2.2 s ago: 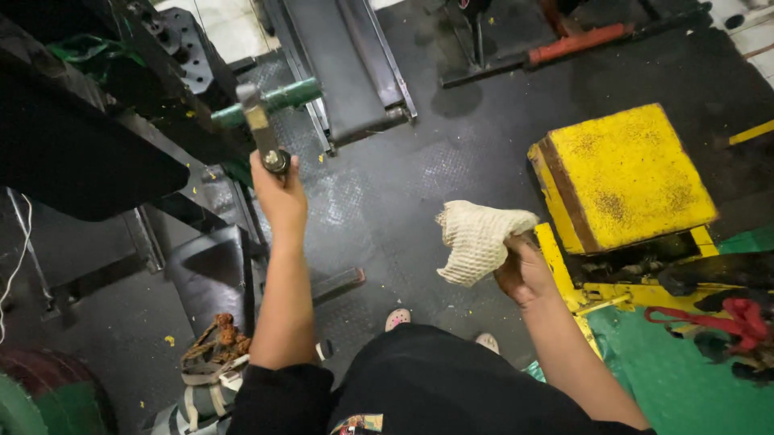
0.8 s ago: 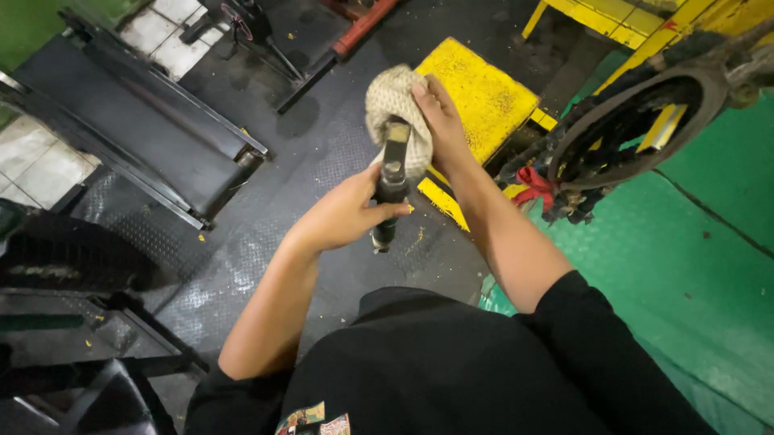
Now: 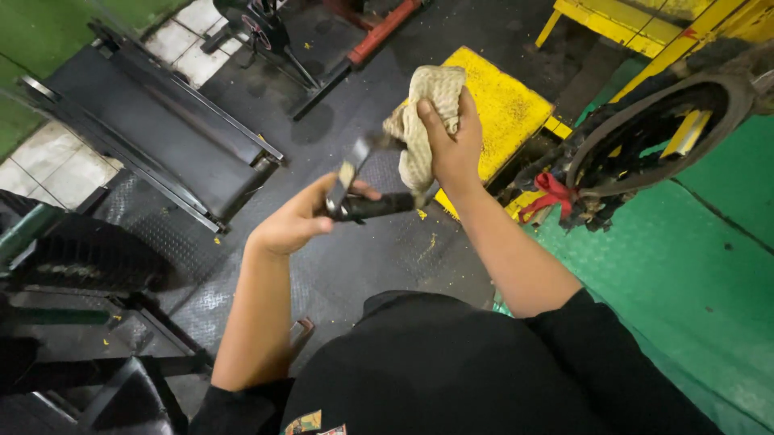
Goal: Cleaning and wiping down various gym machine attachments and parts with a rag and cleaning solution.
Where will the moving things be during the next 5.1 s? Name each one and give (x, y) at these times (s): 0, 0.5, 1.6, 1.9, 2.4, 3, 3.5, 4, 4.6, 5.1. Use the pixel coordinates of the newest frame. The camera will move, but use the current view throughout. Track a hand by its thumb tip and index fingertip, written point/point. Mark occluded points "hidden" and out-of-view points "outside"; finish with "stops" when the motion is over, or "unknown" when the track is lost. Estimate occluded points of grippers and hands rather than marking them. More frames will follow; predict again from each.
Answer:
cream knitted rag: (429, 121) (451, 119) (432, 147) (526, 85) (416, 135) (457, 228) (534, 255) (613, 214) (616, 197) (602, 210)
black metal D-handle: (366, 181) (375, 182) (414, 193) (386, 186) (371, 168) (409, 162) (599, 172) (738, 129) (701, 118) (690, 127)
left hand: (340, 228)/(363, 185) (383, 176)/(352, 191) (408, 204)/(397, 186) (381, 166)/(367, 178) (339, 136)/(356, 154) (343, 138)/(366, 166) (556, 145)/(547, 158) (668, 101)/(655, 105) (648, 93)/(637, 91) (638, 117)/(627, 99)
right hand: (424, 105)/(436, 84) (490, 78)/(502, 63) (435, 132)/(434, 133) (573, 83)/(576, 68) (415, 178)/(402, 158) (455, 209)/(471, 180) (549, 237)/(564, 226) (643, 198)/(664, 196) (636, 178)/(658, 173) (625, 188)/(652, 184)

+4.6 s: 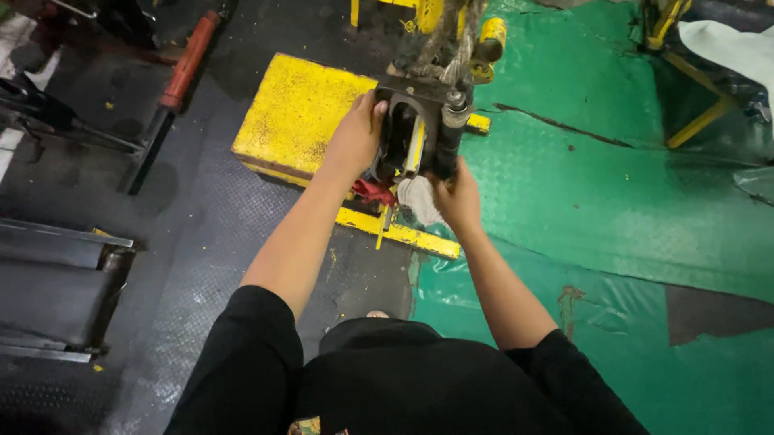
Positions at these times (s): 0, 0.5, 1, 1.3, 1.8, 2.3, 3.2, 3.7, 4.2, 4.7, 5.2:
cream knitted rag: (420, 199) (419, 210) (359, 302) (218, 378) outside outside outside outside outside outside outside
black metal D-handle: (421, 127) (415, 138) (386, 171) stops
gray-brown strap loop with white tape: hidden hidden hidden hidden outside outside outside outside (134, 393) (135, 410) outside
left hand: (382, 103)/(380, 98) (390, 127)/(376, 107) (294, 260)/(274, 232) (214, 351)/(201, 329) outside outside outside outside (174, 417)/(141, 405) (135, 433)/(121, 412) (126, 424)/(98, 413)
right hand: (427, 175)/(444, 161) (429, 182)/(451, 167) (350, 276)/(362, 261) (238, 347)/(229, 323) outside outside outside outside outside (124, 387)/(70, 380) outside

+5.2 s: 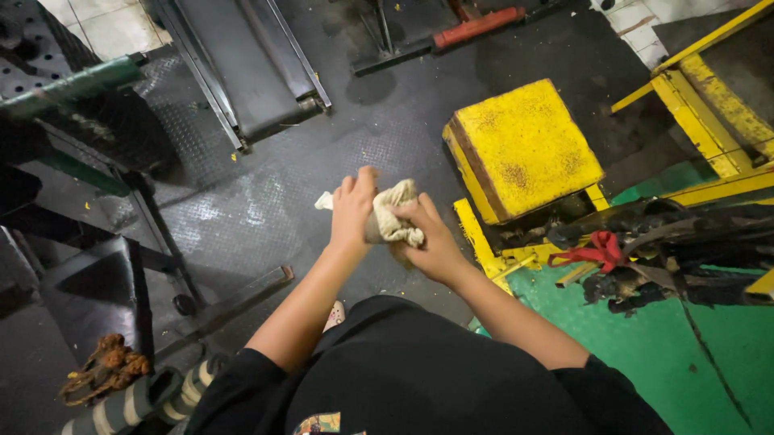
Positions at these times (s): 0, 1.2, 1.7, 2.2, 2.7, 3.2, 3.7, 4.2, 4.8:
cream knitted rag: (397, 214) (182, 71) (111, 102) (104, 113) stops
gray-brown strap loop with white tape: (357, 211) (208, 247) (191, 235) (372, 196) (626, 263) (687, 241) (682, 260) stops
left hand: (379, 199)/(378, 176) (216, 254)/(204, 241) (201, 247)/(191, 230) (363, 212)/(362, 191) (612, 256)/(628, 237) (680, 229)/(699, 211) (651, 239)/(663, 238) (421, 228)/(409, 212) (206, 338)/(191, 347)
right hand: (396, 248)/(390, 210) (207, 32)/(211, 13) (164, 123)/(173, 98) (385, 204)/(379, 192) (636, 283)/(644, 271) (711, 259)/(712, 256) (697, 270)/(704, 282) (492, 212)/(501, 209) (245, 309)/(225, 303)

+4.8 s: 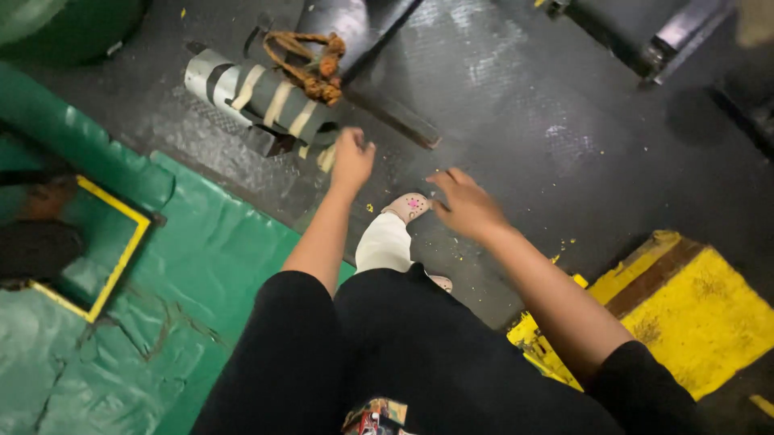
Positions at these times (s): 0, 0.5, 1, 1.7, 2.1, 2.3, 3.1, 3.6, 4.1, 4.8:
cream knitted rag: (754, 26) (754, 26) (754, 26) (754, 26) outside outside (714, 343) outside (737, 391) (749, 386)
brown rope loop with metal clamp: (305, 66) (298, 64) (298, 66) (470, 105) (586, 133) (603, 137) (653, 357) (715, 407) (657, 387) outside
left hand: (372, 146)/(359, 135) (338, 68)/(314, 50) (340, 75)/(313, 69) (464, 132)/(453, 99) (563, 147)/(574, 131) (577, 145)/(595, 129) (662, 339)/(676, 328) (699, 385)/(697, 385) (673, 374)/(666, 384) (752, 348)/(748, 337)
right hand: (433, 205)/(430, 179) (426, 191)/(424, 168) (429, 185)/(428, 163) (583, 128)/(647, 112) outside outside (738, 336)/(731, 323) outside outside/(756, 368) (749, 378)/(747, 343)

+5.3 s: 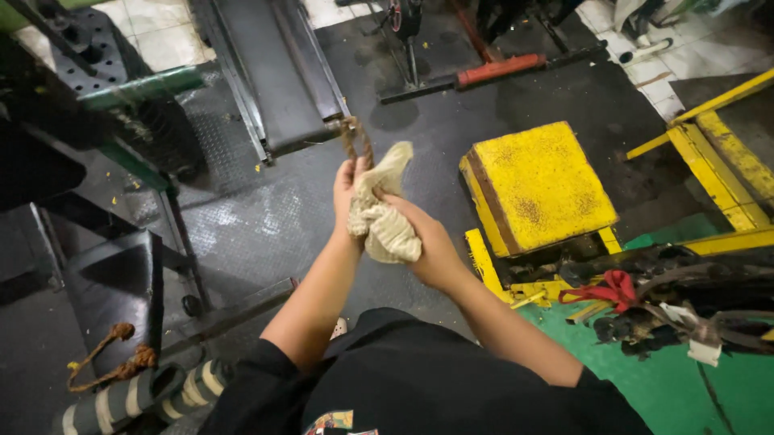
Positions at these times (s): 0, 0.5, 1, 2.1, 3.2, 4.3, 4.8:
cream knitted rag: (383, 211) (405, 182) (228, 96) hidden hidden hidden hidden
brown rope loop with metal clamp: (357, 147) (376, 219) (222, 262) (418, 261) (673, 304) (727, 342) (690, 328)
left hand: (363, 161)/(368, 161) (372, 205)/(376, 205) (211, 258)/(222, 262) (416, 261)/(415, 259) (683, 316)/(698, 309) (719, 348)/outside (677, 322)/(741, 324)
right hand: (391, 237)/(388, 200) (404, 186)/(417, 162) (226, 113)/(236, 56) (420, 279)/(427, 264) (703, 335)/(703, 326) (729, 361)/outside (681, 353)/(734, 342)

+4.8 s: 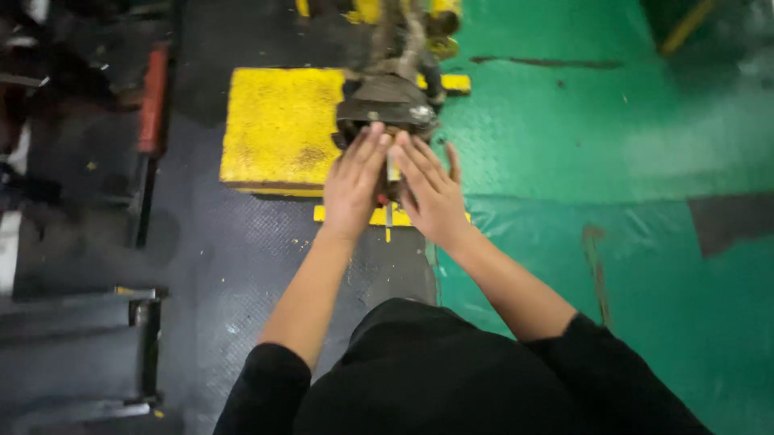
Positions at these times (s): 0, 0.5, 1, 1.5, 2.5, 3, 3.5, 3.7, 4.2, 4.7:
cream knitted rag: hidden hidden outside outside outside outside outside outside outside (208, 387)
left hand: (378, 170)/(383, 135) (311, 263)/(272, 226) outside outside outside outside outside outside outside outside
right hand: (403, 183)/(395, 152) (364, 257)/(359, 230) (239, 434)/(224, 429) outside outside outside outside outside outside/(161, 416) (235, 387)/(211, 387)

